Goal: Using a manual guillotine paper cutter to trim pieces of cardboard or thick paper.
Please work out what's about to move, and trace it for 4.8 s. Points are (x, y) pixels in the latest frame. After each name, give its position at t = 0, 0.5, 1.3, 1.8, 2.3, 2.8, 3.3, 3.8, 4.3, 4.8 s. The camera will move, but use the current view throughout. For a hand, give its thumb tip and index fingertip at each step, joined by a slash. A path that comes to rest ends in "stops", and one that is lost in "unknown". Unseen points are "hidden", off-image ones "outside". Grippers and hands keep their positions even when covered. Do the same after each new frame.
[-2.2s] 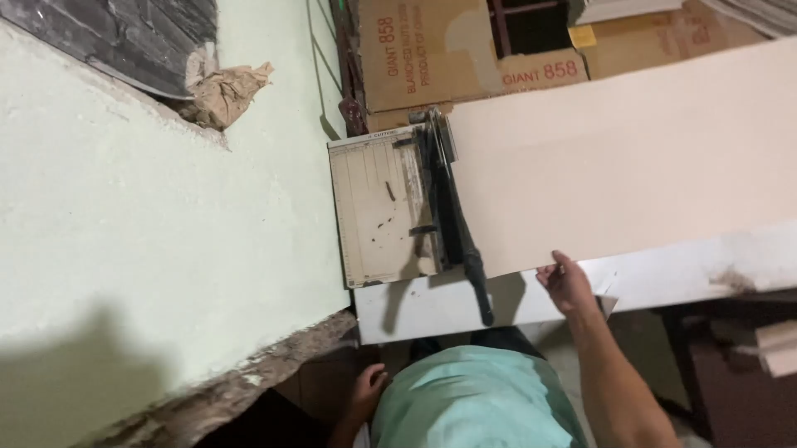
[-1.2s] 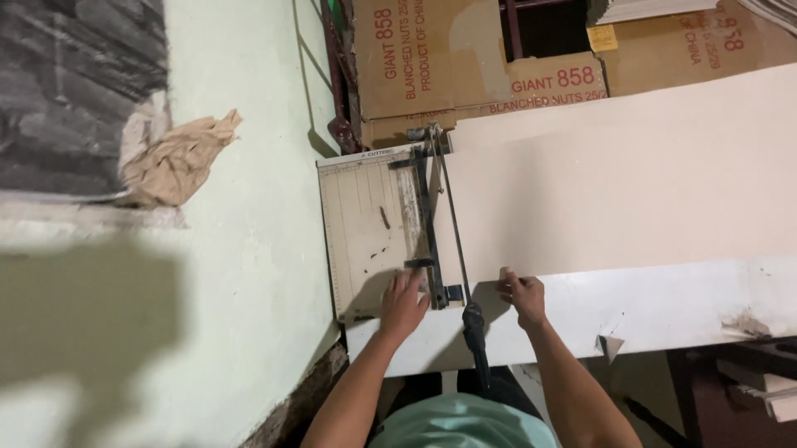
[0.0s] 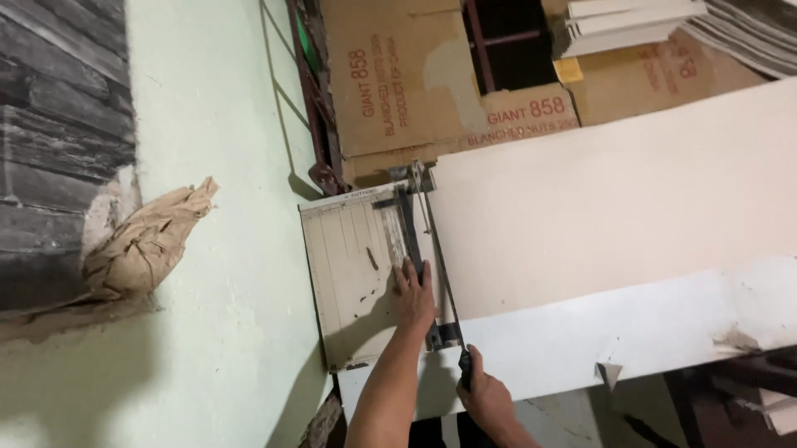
large beige cardboard sheet: (616, 224) (615, 228) (613, 263) (594, 244) (575, 243) (587, 244) (588, 247) (602, 238) (623, 240) (615, 243)
narrow cardboard strip: hidden (433, 265) (335, 285) stops
left hand: (440, 316)/(427, 265) (439, 328)/(461, 301) (367, 355)/(363, 356) (432, 317)/(421, 277) (431, 317)/(424, 275) (438, 321)/(428, 269) (435, 322)/(423, 269) (430, 320)/(425, 269) (439, 329)/(440, 331) (446, 331)/(449, 329)
right hand: (459, 389)/(471, 350) (514, 306)/(518, 315) (538, 344)/(545, 356) (503, 314)/(504, 318) (500, 313)/(499, 321) (498, 313)/(498, 323) (486, 323)/(492, 344) (460, 401)/(470, 361) (500, 341)/(504, 336) (535, 306)/(540, 317)

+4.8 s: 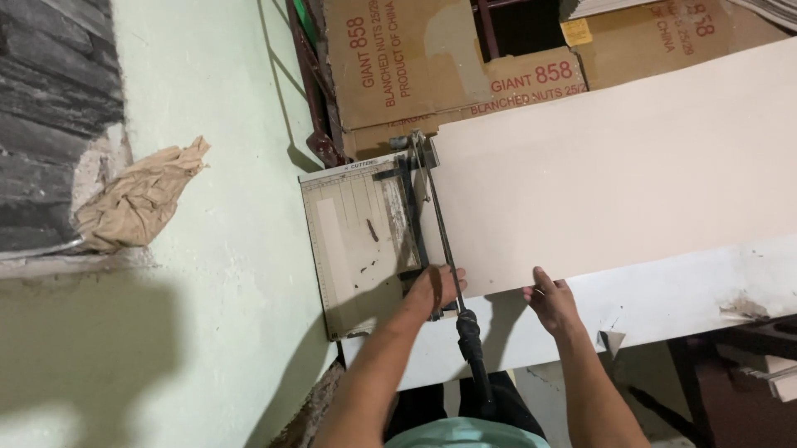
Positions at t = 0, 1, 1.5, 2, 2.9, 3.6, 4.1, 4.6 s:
large beige cardboard sheet: (620, 199) (601, 201) (611, 192) (640, 190) (615, 213) (613, 196) (624, 197) (616, 228)
narrow cardboard strip: (433, 234) (354, 239) stops
narrow cardboard strip: hidden hidden hidden (432, 230) (334, 250) (334, 250) (334, 250) hidden
narrow cardboard strip: hidden hidden hidden hidden hidden hidden (431, 230) (335, 249)
left hand: (448, 294)/(451, 291) (440, 284)/(428, 236) (441, 286)/(426, 233) (427, 270)/(434, 268) (424, 273)/(418, 243) (440, 285)/(427, 234) (429, 259)/(443, 258) (386, 300)/(387, 288)
right hand: (537, 268)/(542, 279) (500, 275)/(499, 290) (462, 356)/(468, 315) (495, 292)/(501, 289) (497, 291)/(496, 298) (452, 362)/(474, 315) (489, 318)/(487, 301) (513, 295)/(509, 308)

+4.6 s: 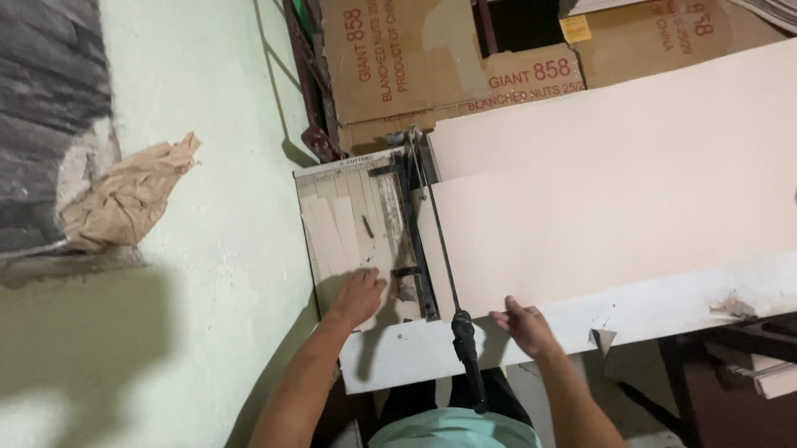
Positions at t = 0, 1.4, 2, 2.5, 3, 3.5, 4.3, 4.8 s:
large beige cardboard sheet: (613, 230) (611, 190) (593, 223) (581, 206) (589, 198) (605, 204) (574, 202) (579, 202)
narrow cardboard strip: hidden (429, 227) (350, 245) (350, 245) (350, 245) hidden hidden hidden
narrow cardboard strip: hidden hidden hidden hidden hidden (385, 243) (337, 246) hidden
left hand: (382, 299)/(384, 286) (427, 260)/(433, 267) (399, 285)/(400, 263) (430, 283)/(421, 235) (430, 280)/(424, 232) (421, 316)/(412, 322) (430, 279)/(421, 237) (430, 284)/(425, 235)
right hand: (509, 295)/(504, 308) (490, 301)/(489, 300) (497, 295)/(497, 305) (480, 294)/(481, 303) (455, 353)/(465, 315) (522, 272)/(519, 283) (483, 290)/(483, 301) (454, 353)/(467, 318)

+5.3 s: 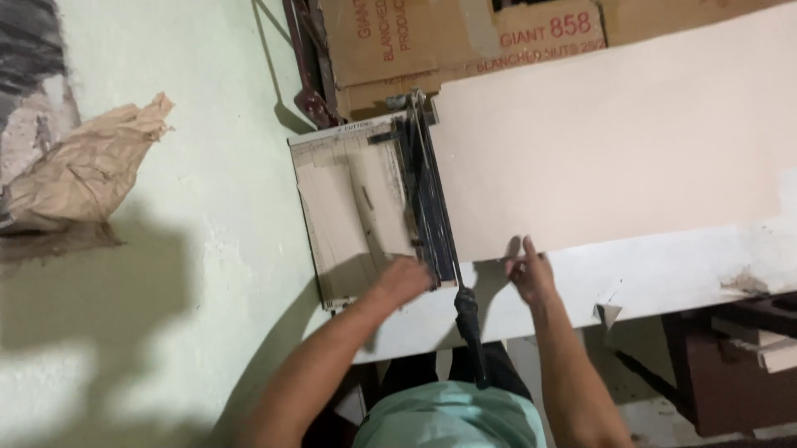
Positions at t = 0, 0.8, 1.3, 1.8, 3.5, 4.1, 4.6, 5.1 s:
large beige cardboard sheet: (604, 174) (582, 169) (595, 171) (597, 174) (586, 175) (565, 180) (567, 179) (580, 180)
narrow cardboard strip: (386, 209) (339, 217) hidden hidden hidden hidden hidden hidden
left hand: (423, 284)/(418, 288) (435, 253)/(423, 205) (437, 255)/(431, 207) (418, 282)/(413, 285) (420, 277)/(421, 285) (445, 245)/(430, 201) (437, 254)/(425, 202) (426, 222)/(440, 224)
right hand: (523, 243)/(519, 256) (484, 262)/(485, 261) (457, 326)/(472, 289) (539, 238)/(534, 251) (525, 247)/(518, 258) (492, 255)/(489, 259) (453, 324)/(471, 289) (482, 293)/(484, 278)

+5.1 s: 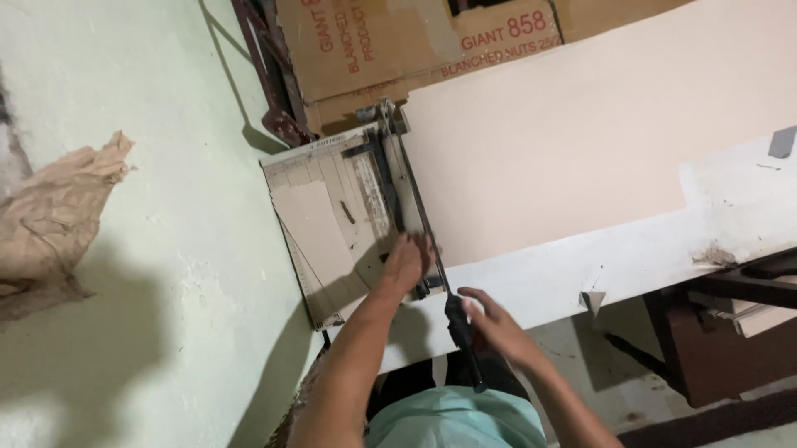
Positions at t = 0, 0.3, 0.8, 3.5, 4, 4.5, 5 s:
large beige cardboard sheet: (548, 174) (546, 174) (546, 184) (645, 201) (538, 158) (544, 170) (514, 180)
narrow cardboard strip: (408, 205) (339, 227) (319, 234) hidden hidden hidden hidden
left hand: (405, 229)/(418, 230) (383, 290)/(385, 292) (386, 251)/(377, 225) (418, 357)/(416, 346) (369, 328)/(372, 328) (356, 265)/(334, 245) (389, 239)/(384, 214)
right hand: (466, 296)/(467, 280) (498, 244)/(497, 251) (495, 255)/(495, 265) (621, 23)/outside (558, 234)/(556, 251) (528, 246)/(531, 258) (477, 251)/(475, 261)

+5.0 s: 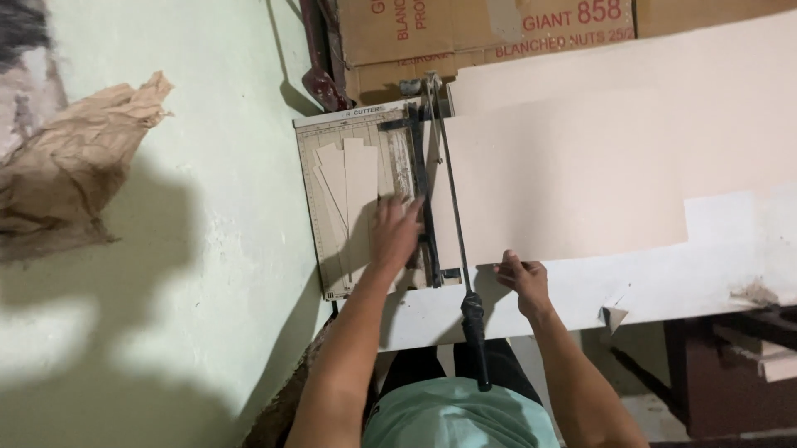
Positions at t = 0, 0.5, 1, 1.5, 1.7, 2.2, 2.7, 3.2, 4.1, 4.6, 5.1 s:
large beige cardboard sheet: (558, 184) (559, 180) (574, 183) (572, 189) (550, 199) (551, 182) (564, 181) (560, 201) (549, 182) (552, 184) (541, 203)
narrow cardboard strip: hidden hidden hidden hidden hidden hidden (442, 188) (360, 205) (362, 204) (362, 204) hidden
narrow cardboard strip: hidden hidden hidden hidden hidden hidden hidden hidden hidden (436, 192) (358, 206)
left hand: (417, 226)/(416, 199) (440, 246)/(430, 204) (443, 250)/(442, 191) (400, 258)/(396, 262) (393, 245)/(393, 239) (441, 249)/(433, 192) (454, 250)/(442, 219) (400, 262)/(395, 257) (442, 248)/(434, 189) (435, 231)/(436, 232) (384, 260)/(389, 246)
right hand: (505, 252)/(500, 262) (493, 266)/(495, 271) (456, 325)/(475, 288) (533, 256)/(532, 269) (505, 266)/(499, 276) (475, 282)/(494, 265) (460, 325)/(475, 297) (529, 260)/(522, 273) (454, 327)/(474, 287) (492, 292)/(491, 285) (531, 269)/(530, 277)

